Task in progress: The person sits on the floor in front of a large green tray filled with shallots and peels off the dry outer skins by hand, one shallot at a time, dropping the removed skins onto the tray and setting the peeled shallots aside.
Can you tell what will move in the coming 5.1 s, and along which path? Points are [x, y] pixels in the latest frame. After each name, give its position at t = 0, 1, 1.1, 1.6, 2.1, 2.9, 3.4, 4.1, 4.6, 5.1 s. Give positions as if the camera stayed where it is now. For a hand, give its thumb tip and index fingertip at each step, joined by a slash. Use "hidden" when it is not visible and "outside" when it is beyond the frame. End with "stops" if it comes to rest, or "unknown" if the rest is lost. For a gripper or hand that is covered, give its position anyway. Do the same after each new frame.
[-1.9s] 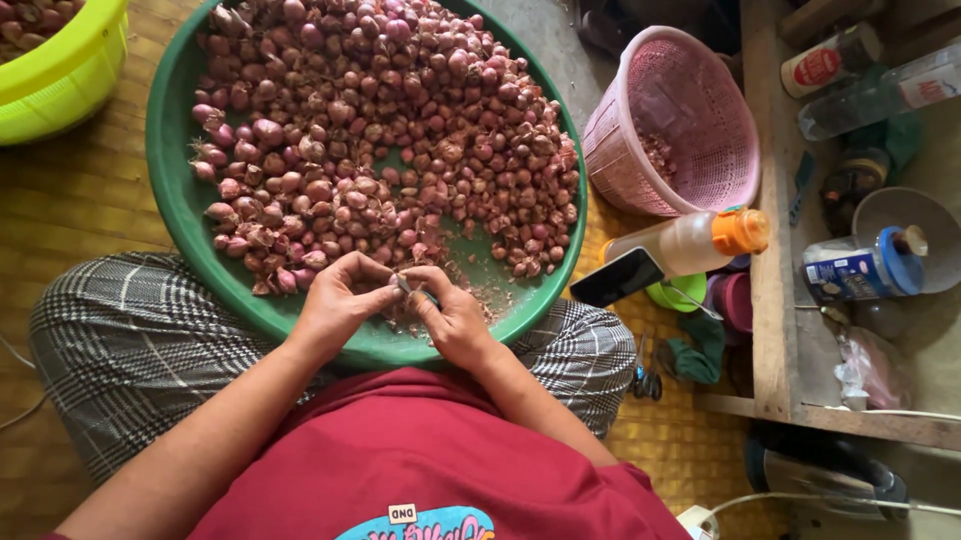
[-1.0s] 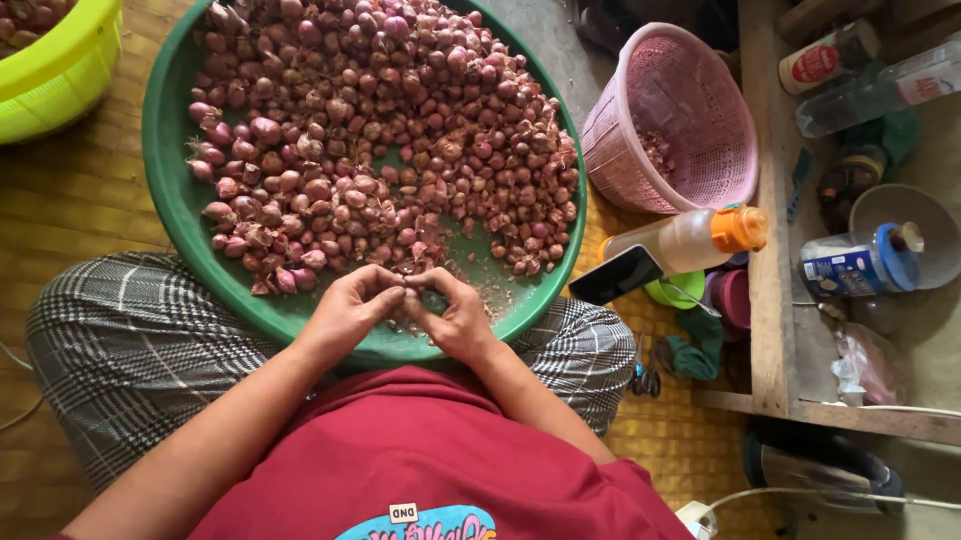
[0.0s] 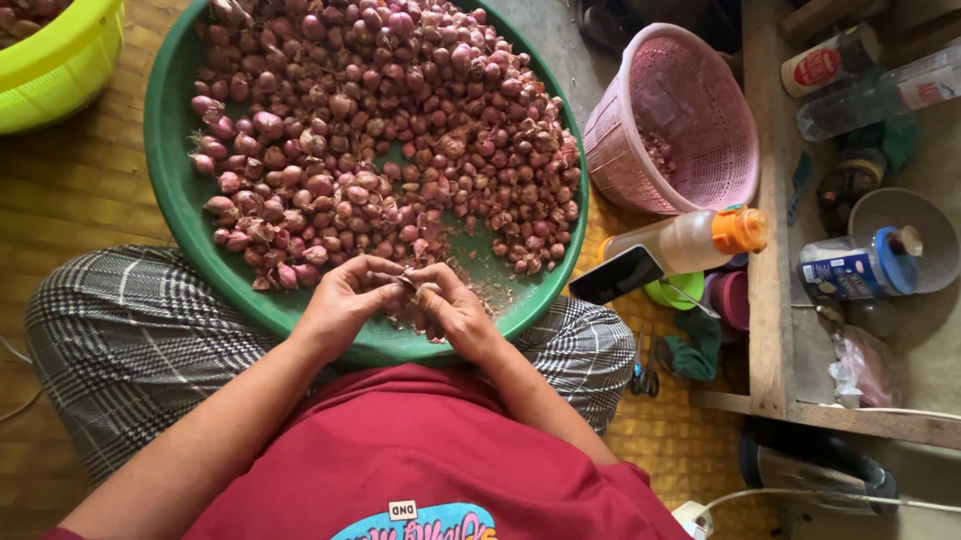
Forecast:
small knife with dark teal handle: [417, 288] [424, 300] [430, 296] [418, 292] [418, 289] [465, 274] [456, 278] [442, 285] [452, 272] [431, 281]
left hand: [397, 287]/[401, 273] [395, 295]/[396, 302] [395, 296]/[397, 300] [393, 283]/[396, 279] [401, 291]/[398, 286] [382, 282]/[389, 277] [379, 249]/[376, 248] [400, 266]/[407, 268] [412, 276]/[414, 270] [409, 277]/[406, 274]
right hand: [422, 291]/[409, 279] [401, 305]/[404, 296] [407, 295]/[407, 294] [413, 295]/[405, 273] [414, 291]/[409, 280] [451, 282]/[459, 257] [436, 282]/[443, 257] [421, 278]/[422, 270] [432, 272]/[431, 263] [426, 287]/[423, 273]

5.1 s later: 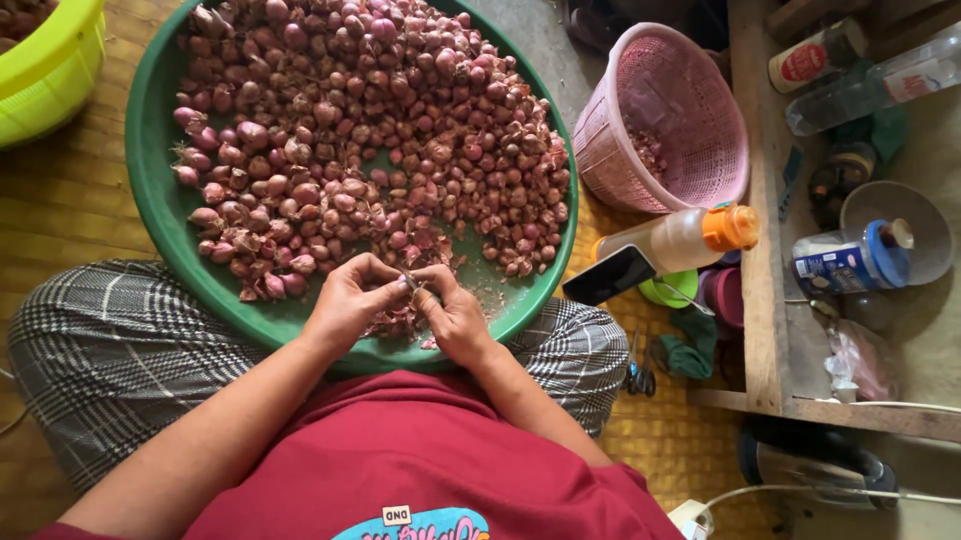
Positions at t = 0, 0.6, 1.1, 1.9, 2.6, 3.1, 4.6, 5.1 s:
small knife with dark teal handle: [423, 287] [428, 289] [442, 272] [430, 270] [435, 277] [439, 282] [456, 281] hidden
small pink shallot: hidden hidden hidden [408, 268] [416, 288] [418, 288] [408, 276] [409, 274]
left hand: [402, 283]/[399, 280] [410, 290]/[402, 286] [394, 245]/[404, 234] [403, 269]/[404, 261] [417, 294]/[412, 290] [422, 298]/[410, 279] [417, 286]/[416, 273] [411, 283]/[421, 258]
right hand: [419, 293]/[415, 278] [431, 297]/[422, 282] [440, 280]/[431, 267] [439, 278]/[430, 255] [424, 285]/[420, 283] [423, 285]/[425, 287] [440, 282]/[438, 250] [435, 286]/[422, 269]

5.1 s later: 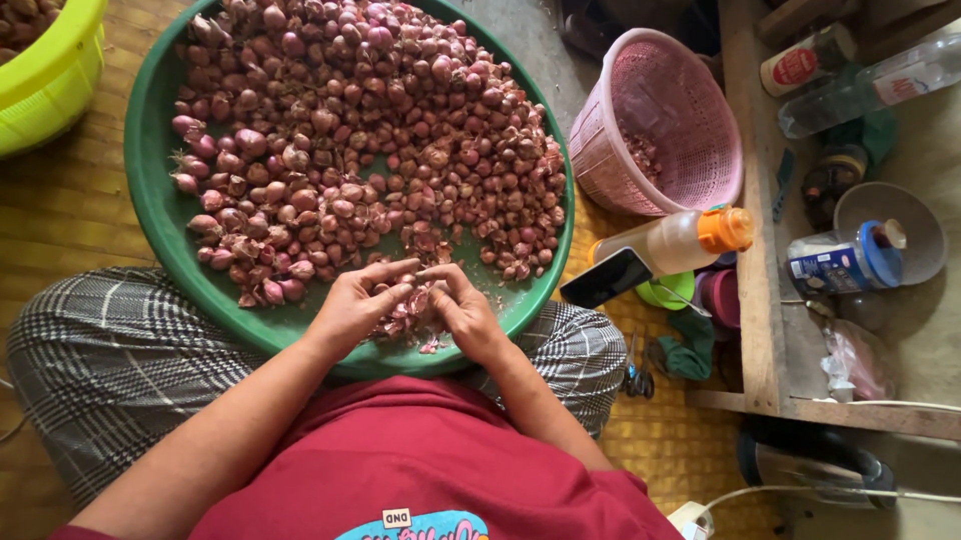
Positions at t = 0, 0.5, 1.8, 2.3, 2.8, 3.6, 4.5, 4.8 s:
small knife with dark teal handle: hidden hidden [422, 297] [443, 293] hidden hidden hidden [451, 297]
left hand: [409, 288]/[419, 263] [406, 289]/[409, 270] [403, 288]/[399, 288] [407, 291]/[412, 288] [401, 279]/[404, 274] [401, 281]/[406, 270] [414, 301]/[406, 296] [380, 260]/[386, 254]
right hand: [433, 291]/[420, 273] [436, 285]/[424, 269] [405, 301]/[407, 286] [419, 288]/[421, 287] [432, 289]/[423, 263] [440, 284]/[430, 262] [424, 290]/[422, 285] [451, 274]/[442, 261]

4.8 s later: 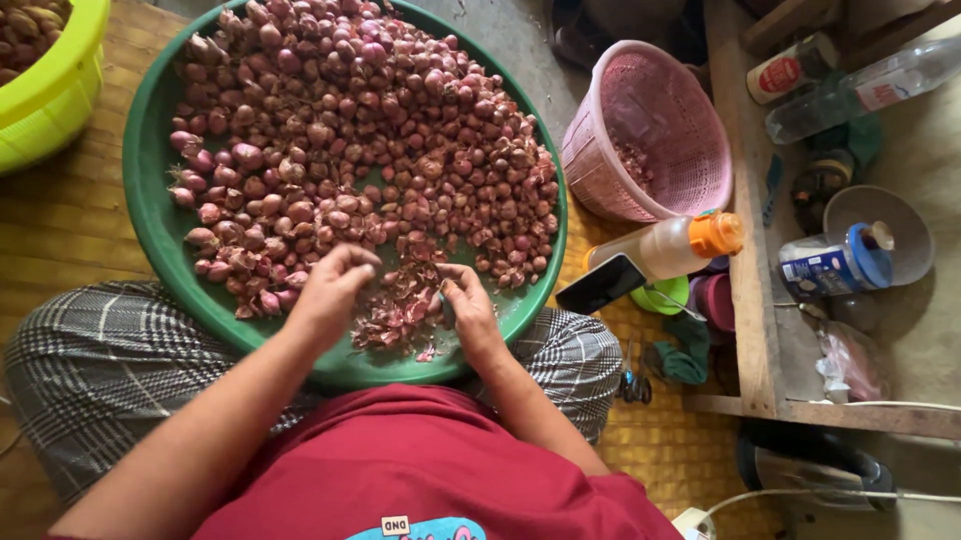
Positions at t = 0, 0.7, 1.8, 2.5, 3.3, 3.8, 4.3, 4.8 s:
small knife with dark teal handle: [447, 306] hidden [414, 294] [455, 305] [439, 313] [432, 302] [424, 284] [433, 291]
small reddish shallot: hidden [378, 280] [399, 288] hidden hidden hidden hidden hidden
left hand: [376, 270]/[382, 265] [381, 279]/[382, 278] [392, 284]/[397, 280] [380, 270]/[381, 262] [389, 283]/[390, 281] [410, 290]/[411, 286] [395, 275]/[400, 267] [404, 288]/[404, 283]
right hand: [448, 283]/[438, 270] [425, 292]/[411, 278] [423, 297]/[410, 292] [457, 279]/[439, 267] [433, 291]/[421, 284] [411, 303]/[422, 279] [432, 294]/[422, 270] [430, 296]/[423, 289]

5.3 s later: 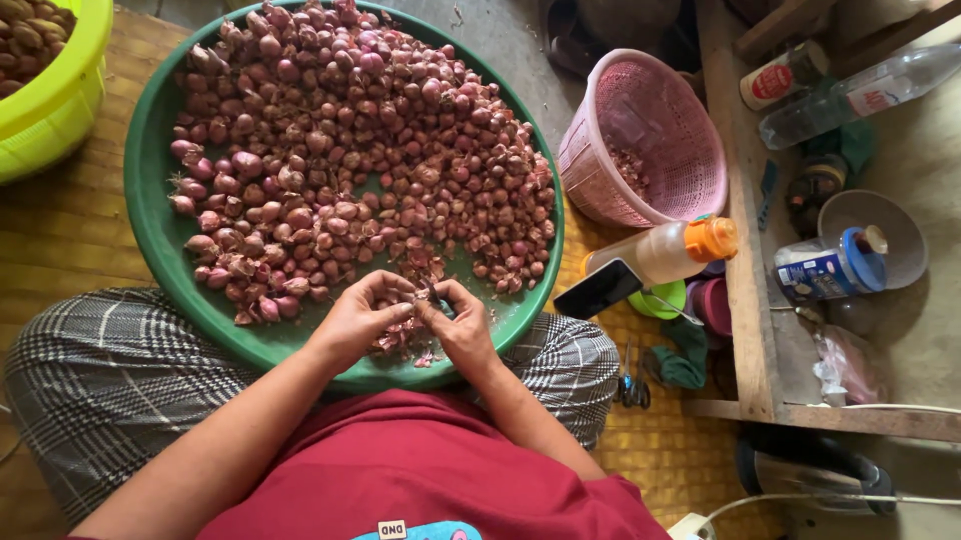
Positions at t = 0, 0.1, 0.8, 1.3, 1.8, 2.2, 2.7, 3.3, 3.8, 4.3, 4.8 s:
small knife with dark teal handle: [440, 303] [440, 303] [462, 287] [449, 289] [430, 290] [427, 295] [404, 291] [418, 319] [425, 311] hidden hidden
round pink-purple shallot: hidden hidden hidden hidden [380, 273] [387, 288] [382, 292] [397, 301] [406, 305] [399, 302] [387, 299]
left hand: [407, 307]/[411, 293] [408, 309]/[413, 294] [205, 115]/[192, 101] [315, 209]/[317, 201] [365, 262]/[376, 250] [388, 303]/[403, 283] [389, 300]/[385, 285] [402, 309]/[391, 294] [404, 321]/[392, 303] [400, 308]/[403, 287] [385, 304]/[387, 288]
right hand: [420, 304]/[422, 303] [420, 304]/[422, 304] [442, 290]/[444, 294] [433, 296]/[430, 293] [407, 300]/[408, 287] [405, 299]/[404, 292] [412, 303]/[399, 278] [409, 323]/[403, 295] [412, 311]/[405, 294] stops

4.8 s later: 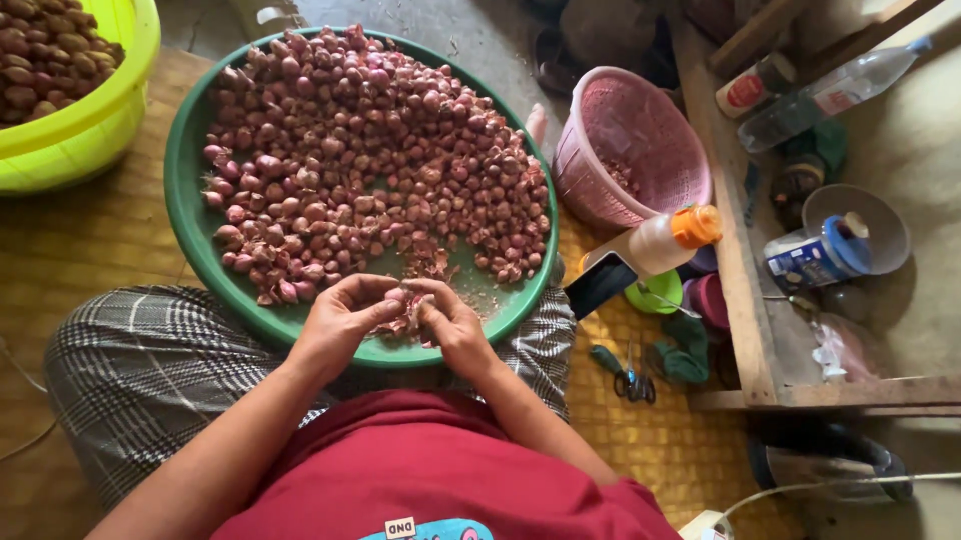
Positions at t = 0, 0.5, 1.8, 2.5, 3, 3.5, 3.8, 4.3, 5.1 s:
round pink-purple shallot: [395, 297] [374, 298] [382, 301] [378, 297] [378, 295] [381, 289] [385, 292] [385, 298] [390, 300]
left hand: [393, 301]/[395, 288] [379, 300]/[377, 293] [381, 309]/[385, 298] [379, 302]/[383, 291] [374, 294]/[384, 291] [373, 293]/[385, 282] [375, 293]/[389, 287] [386, 305]/[382, 289] [379, 301]/[386, 295]
right hand: [422, 310]/[408, 287] [403, 315]/[389, 291] [409, 306]/[393, 287] [407, 311]/[390, 289] [407, 310]/[393, 286] [411, 308]/[397, 280] [412, 304]/[398, 285] [412, 308]/[394, 290] [408, 311]/[394, 291]

